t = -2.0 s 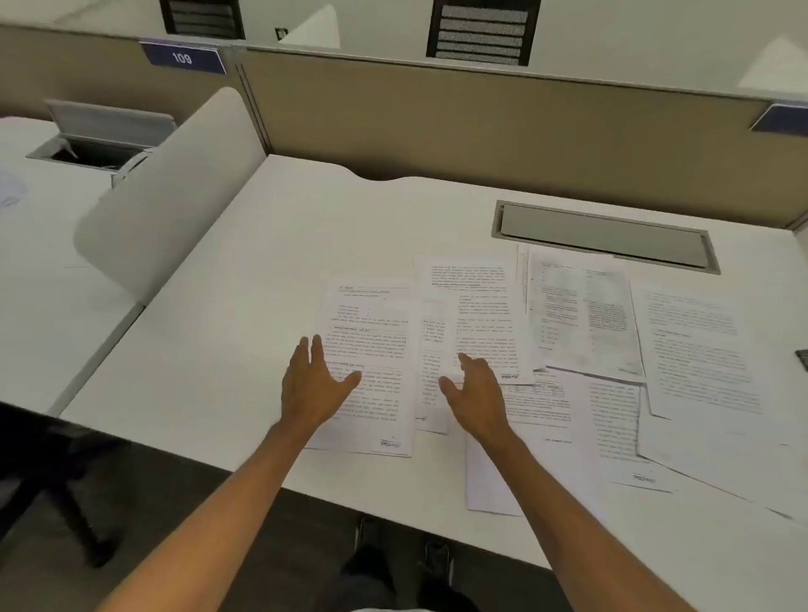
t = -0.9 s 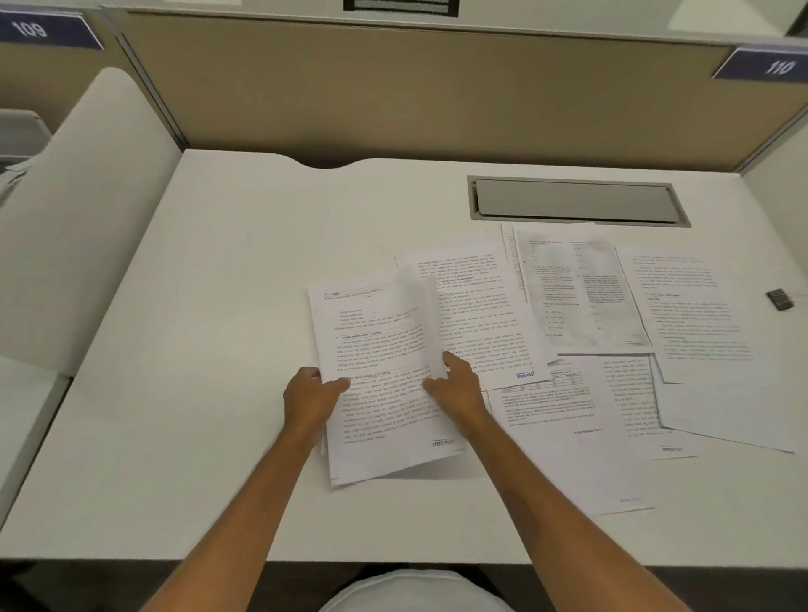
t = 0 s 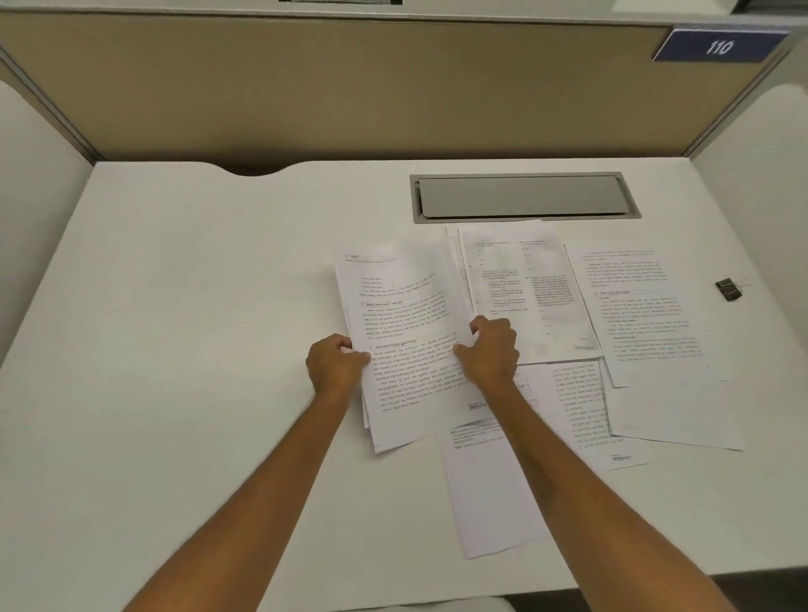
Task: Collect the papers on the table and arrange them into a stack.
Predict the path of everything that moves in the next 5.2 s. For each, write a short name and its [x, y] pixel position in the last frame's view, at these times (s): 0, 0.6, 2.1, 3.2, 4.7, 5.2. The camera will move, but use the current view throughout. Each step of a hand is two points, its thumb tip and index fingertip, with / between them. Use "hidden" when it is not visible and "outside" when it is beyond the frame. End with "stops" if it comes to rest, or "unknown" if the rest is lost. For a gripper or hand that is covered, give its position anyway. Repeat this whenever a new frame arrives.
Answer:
stack of printed papers: [410, 343] [399, 337] [383, 317] [424, 328] [519, 284] [524, 299]
left hand: [368, 358]/[361, 351] [358, 351]/[351, 348] [321, 357]/[306, 328] [350, 359]/[359, 352] [472, 289]/[475, 280] [468, 307]/[465, 295]
right hand: [456, 345]/[470, 333] [456, 337]/[469, 312] [451, 349]/[450, 326] [500, 350]/[495, 340] [562, 289]/[575, 284] [572, 297]/[571, 288]

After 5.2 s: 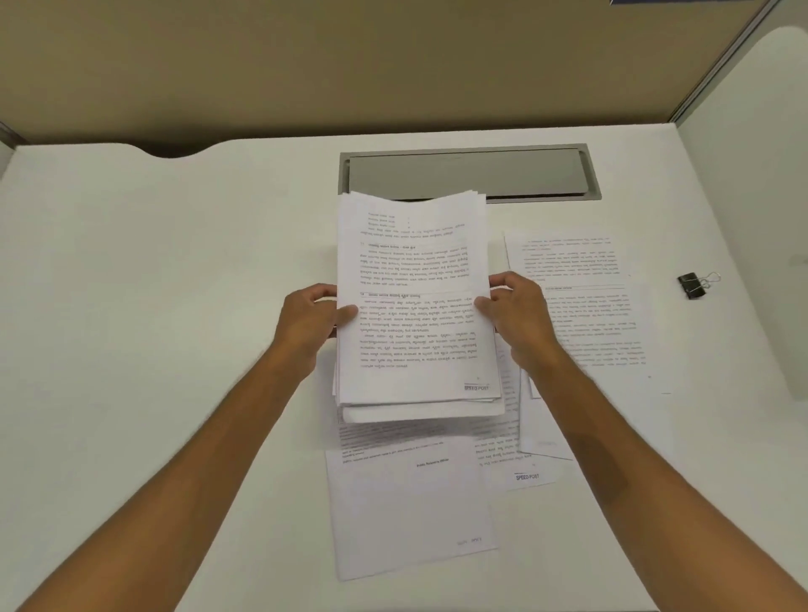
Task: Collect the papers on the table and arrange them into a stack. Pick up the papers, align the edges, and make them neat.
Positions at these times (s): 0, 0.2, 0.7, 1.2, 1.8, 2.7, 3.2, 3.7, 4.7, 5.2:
stack of printed papers: [415, 303] [403, 373] [400, 444] [397, 448] [484, 396] [607, 334] [597, 336] [489, 359] [464, 375] [459, 362]
left hand: [354, 311]/[352, 297] [345, 383]/[336, 369] [348, 458]/[338, 449] [341, 454]/[319, 425] [420, 400]/[409, 376] [555, 333]/[549, 322] [536, 337]/[535, 316] [424, 370]/[424, 349] [407, 381]/[384, 365] [415, 378]/[401, 342]
right hand: [478, 299]/[478, 288] [463, 366]/[465, 359] [459, 435]/[466, 421] [464, 442]/[463, 435] [549, 390]/[555, 379] [665, 339]/[684, 332] [659, 341]/[663, 335] [553, 366]/[561, 371] [516, 381]/[537, 355] [509, 366]/[544, 335]

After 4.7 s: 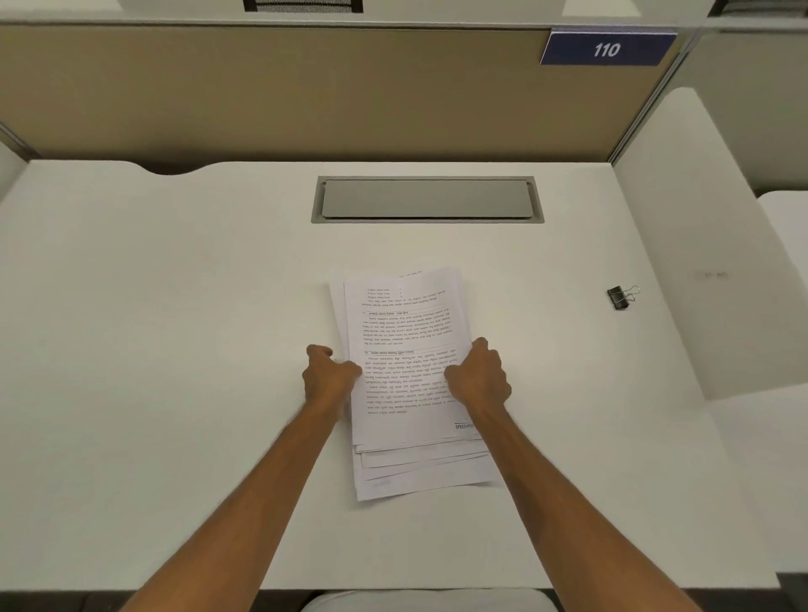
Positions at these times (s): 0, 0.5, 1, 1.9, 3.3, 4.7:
stack of printed papers: [408, 366] [402, 353] [376, 252] [365, 297] [372, 310] [372, 302]
left hand: [355, 369]/[337, 355] [360, 364]/[351, 333] [321, 309]/[315, 274] [323, 294]/[288, 264] [276, 248]/[287, 259] [313, 295]/[305, 281]
right hand: [452, 371]/[474, 351] [446, 357]/[482, 334] [436, 291]/[434, 273] [417, 295]/[440, 266] [422, 297]/[435, 265] [422, 307]/[425, 279]

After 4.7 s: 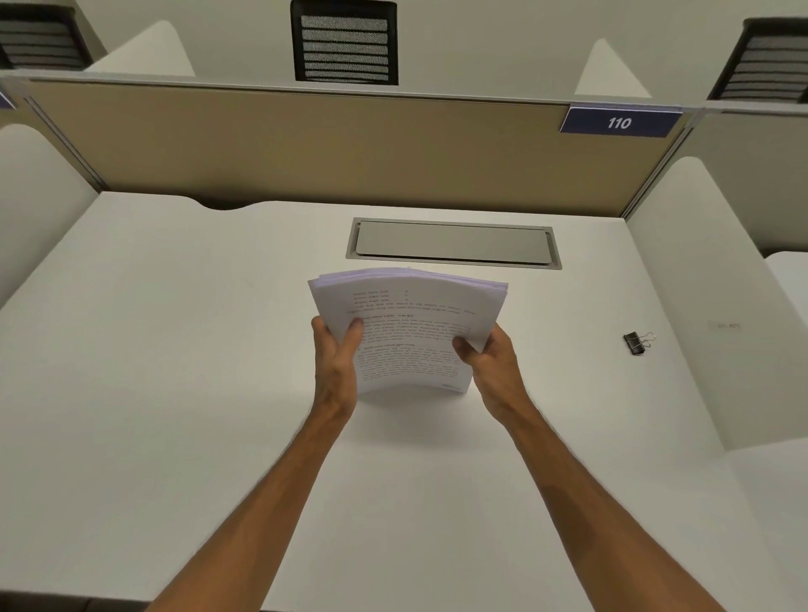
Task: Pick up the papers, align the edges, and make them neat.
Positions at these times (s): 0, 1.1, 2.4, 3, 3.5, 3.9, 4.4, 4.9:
stack of printed papers: [409, 331] [407, 334] [405, 346] [402, 348] [409, 356] [434, 374] [424, 376] [423, 382]
left hand: [359, 321]/[351, 309] [354, 347]/[344, 333] [333, 368]/[333, 350] [339, 364]/[339, 354] [357, 400]/[360, 396] [323, 375]/[278, 343] [339, 375]/[345, 366] [335, 352]/[343, 362]
right hand: [453, 339]/[456, 313] [446, 355]/[451, 324] [478, 357]/[465, 339] [491, 342]/[526, 316] [478, 408]/[477, 392] [506, 402]/[505, 386] [509, 391]/[503, 372] [510, 364]/[508, 366]

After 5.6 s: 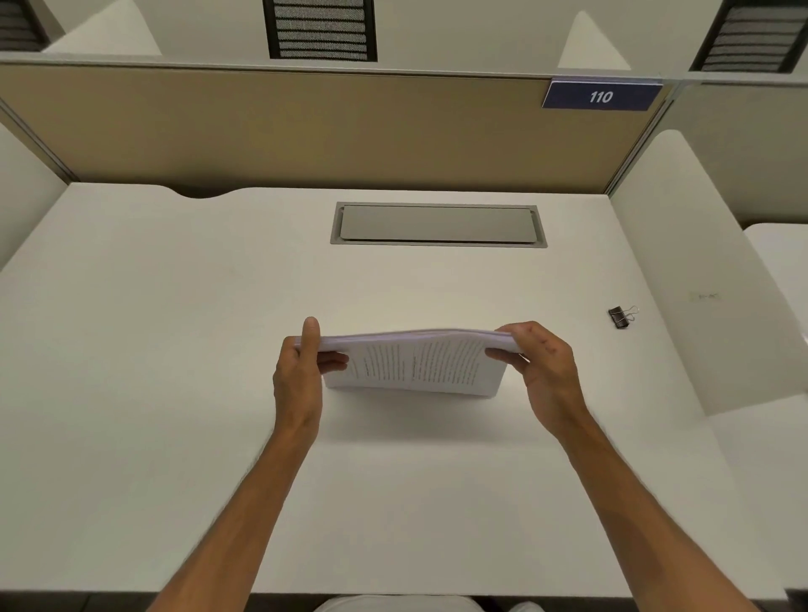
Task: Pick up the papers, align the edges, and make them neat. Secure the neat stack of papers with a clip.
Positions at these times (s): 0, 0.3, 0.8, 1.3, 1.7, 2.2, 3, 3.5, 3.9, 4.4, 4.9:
stack of printed papers: [412, 361] [416, 345] [412, 354] [411, 358] [411, 352] [416, 358] [496, 354] [505, 384] [517, 389] stops
left hand: [308, 321]/[324, 343] [340, 350]/[333, 336] [312, 360]/[323, 352] [311, 363]/[321, 356] [313, 367]/[325, 358] [317, 344]/[331, 343] [398, 354]/[393, 352] [423, 328]/[416, 322] [457, 322]/[453, 315] [465, 319]/[461, 315] [465, 322]/[459, 317]
right hand: [515, 326]/[496, 337] [499, 341]/[499, 326] [494, 358]/[488, 335] [491, 363]/[486, 340] [494, 360]/[490, 338] [514, 361]/[499, 342] [568, 415]/[562, 396] [556, 466]/[555, 443] [561, 487]/[552, 484] [646, 369]/[640, 370] [634, 308]/[635, 309]

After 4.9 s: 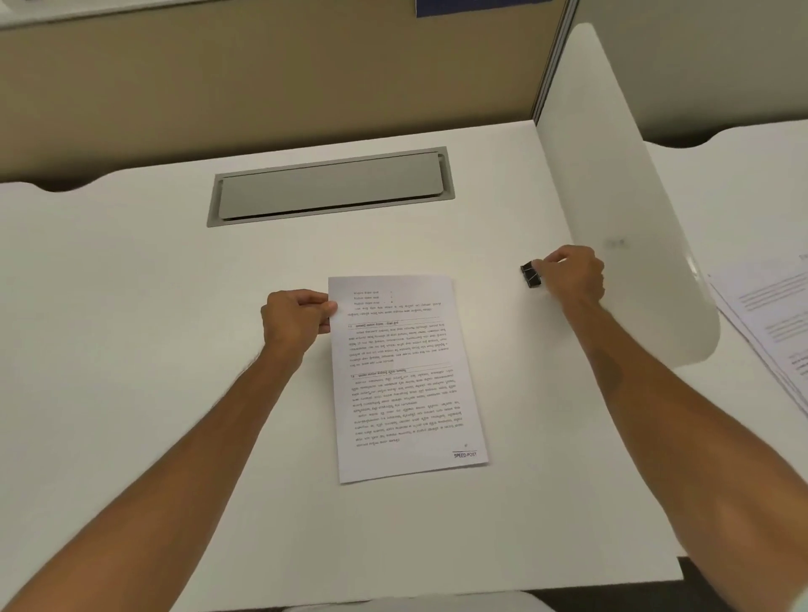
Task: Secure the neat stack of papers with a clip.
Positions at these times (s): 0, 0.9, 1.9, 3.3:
stack of printed papers: [404, 372] [404, 367] [402, 370] [450, 296]
black binder clip: [532, 274] [380, 255] [358, 274] [364, 194]
left hand: [332, 308]/[327, 303] [342, 301]/[343, 297] [344, 296]/[342, 297] [362, 259]/[366, 264]
right hand: [537, 265]/[541, 265] [383, 254]/[384, 228] [355, 271]/[353, 246] [530, 331]/[524, 319]

